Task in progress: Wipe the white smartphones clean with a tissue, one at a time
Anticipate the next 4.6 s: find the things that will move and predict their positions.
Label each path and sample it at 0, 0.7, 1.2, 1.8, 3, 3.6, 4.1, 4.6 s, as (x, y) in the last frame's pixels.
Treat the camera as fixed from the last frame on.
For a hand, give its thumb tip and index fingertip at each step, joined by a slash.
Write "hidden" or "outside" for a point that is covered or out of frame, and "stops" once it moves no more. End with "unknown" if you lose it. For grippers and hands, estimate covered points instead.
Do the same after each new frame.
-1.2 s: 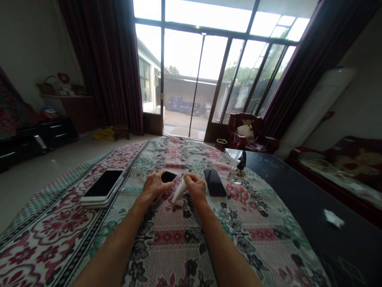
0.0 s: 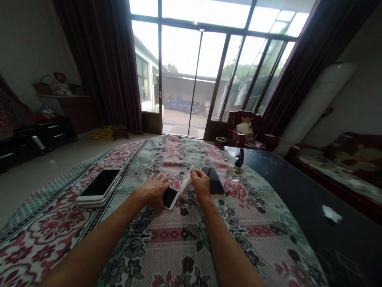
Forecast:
white smartphone: (167, 195) (161, 183) (154, 176) (157, 180) (161, 183) (163, 186) (167, 187) (166, 190)
white tissue: (186, 184) (178, 195) (168, 201) (176, 204) (174, 207) (178, 204) (181, 199) (186, 208)
left hand: (160, 209)/(175, 187) (166, 191)/(173, 176) (161, 183)/(164, 169) (163, 188)/(169, 173) (166, 192)/(171, 182) (170, 195)/(173, 188) (173, 197)/(177, 189) (168, 199)/(182, 185)
right hand: (192, 170)/(190, 173) (180, 174)/(177, 175) (170, 177)/(167, 176) (173, 183)/(169, 182) (176, 186)/(174, 188) (177, 183)/(177, 184) (182, 179)/(181, 180) unknown

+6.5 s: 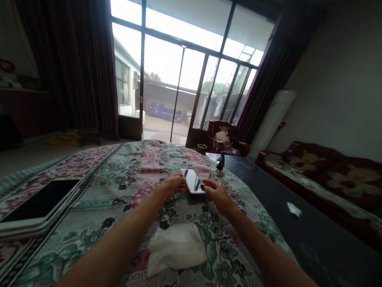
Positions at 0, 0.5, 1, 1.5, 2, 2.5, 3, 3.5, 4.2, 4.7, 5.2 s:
white smartphone: (41, 202) (41, 202) (41, 202) (41, 202) (41, 202) (41, 202) (41, 202) (41, 202) (47, 196) (66, 184) (136, 194)
left hand: (187, 184)/(189, 179) (192, 186)/(191, 186) (188, 184)/(190, 186) (188, 184)/(190, 184) (189, 185)/(190, 186) (189, 185)/(190, 185) (187, 185)/(188, 185) (184, 187)/(185, 185) (64, 203)/(51, 202) (78, 192)/(64, 183) (148, 200)/(136, 195)
right hand: (202, 188)/(200, 182) (206, 190)/(203, 187) (203, 200)/(202, 187) (205, 190)/(203, 184) (203, 188)/(201, 184) (202, 188)/(200, 183) (201, 190)/(199, 183) (200, 187)/(198, 185) (70, 211)/(60, 195) (76, 204)/(71, 188) (149, 202)/(144, 191)

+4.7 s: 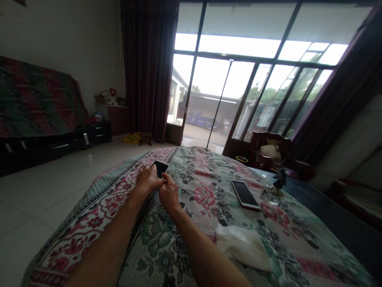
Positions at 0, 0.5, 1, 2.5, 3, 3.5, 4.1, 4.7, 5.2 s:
white tissue: (244, 246) (244, 246) (244, 246) (217, 196) (205, 189) (202, 181) (205, 189) (203, 187) (206, 181)
white smartphone: (159, 171) (201, 190) (211, 191) (206, 194) stops
left hand: (164, 178)/(155, 170) (209, 197)/(198, 191) (216, 198)/(209, 192) (197, 187)/(200, 185) (197, 188)/(201, 191) (198, 189)/(200, 191) (196, 191)/(201, 192) (198, 191)/(201, 192) (201, 201)/(203, 193)
right hand: (165, 186)/(161, 174) (212, 199)/(205, 189) (222, 200)/(215, 193) (218, 197)/(212, 191) (208, 194)/(203, 195) (206, 183)/(200, 184) (211, 194)/(204, 191) (210, 192)/(202, 191) (211, 187)/(205, 183)

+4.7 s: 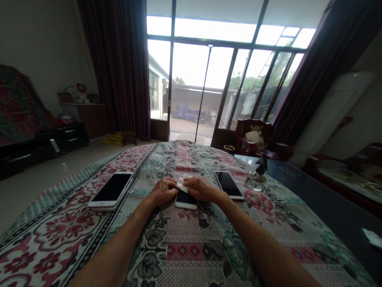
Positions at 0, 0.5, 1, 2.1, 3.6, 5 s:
white tissue: (182, 185) (186, 177) (191, 177) (175, 189) (190, 181) (198, 202)
white smartphone: (187, 193) (186, 192) (186, 189) (189, 185) stops
left hand: (176, 190)/(181, 191) (179, 201)/(182, 192) (177, 198)/(180, 190) (174, 194)/(178, 194) (178, 201)/(175, 186) (178, 201)/(176, 186)
right hand: (189, 189)/(181, 190) (191, 183)/(185, 179) (195, 180)/(192, 181) (179, 193)/(179, 196) (189, 182)/(189, 186) (191, 189)/(187, 190)

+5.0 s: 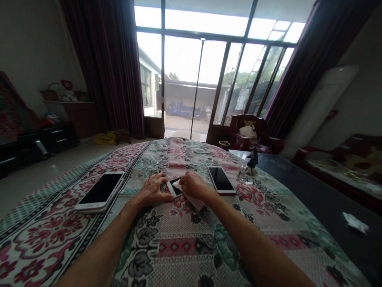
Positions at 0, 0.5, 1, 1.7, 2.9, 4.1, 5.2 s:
white tissue: (192, 198) (187, 202) (201, 189) (169, 185) (170, 186) (193, 177) (166, 188)
right hand: (184, 185)/(181, 187) (179, 187)/(179, 192) (197, 176)/(195, 179) (173, 191)/(170, 190) (171, 188)/(167, 186) (196, 179)/(189, 176) (171, 192)/(164, 193)

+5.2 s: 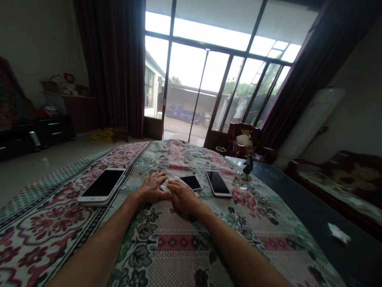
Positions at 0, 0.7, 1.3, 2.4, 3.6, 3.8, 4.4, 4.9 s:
white tissue: (166, 187) (177, 183) (190, 179) (183, 182) (175, 186) (189, 180) (192, 180) (172, 184)
right hand: (170, 191)/(164, 192) (179, 189)/(173, 184) (192, 183)/(188, 176) (182, 189)/(178, 180) (175, 199)/(172, 185) (191, 188)/(187, 178) (187, 189)/(184, 178) (175, 190)/(169, 182)

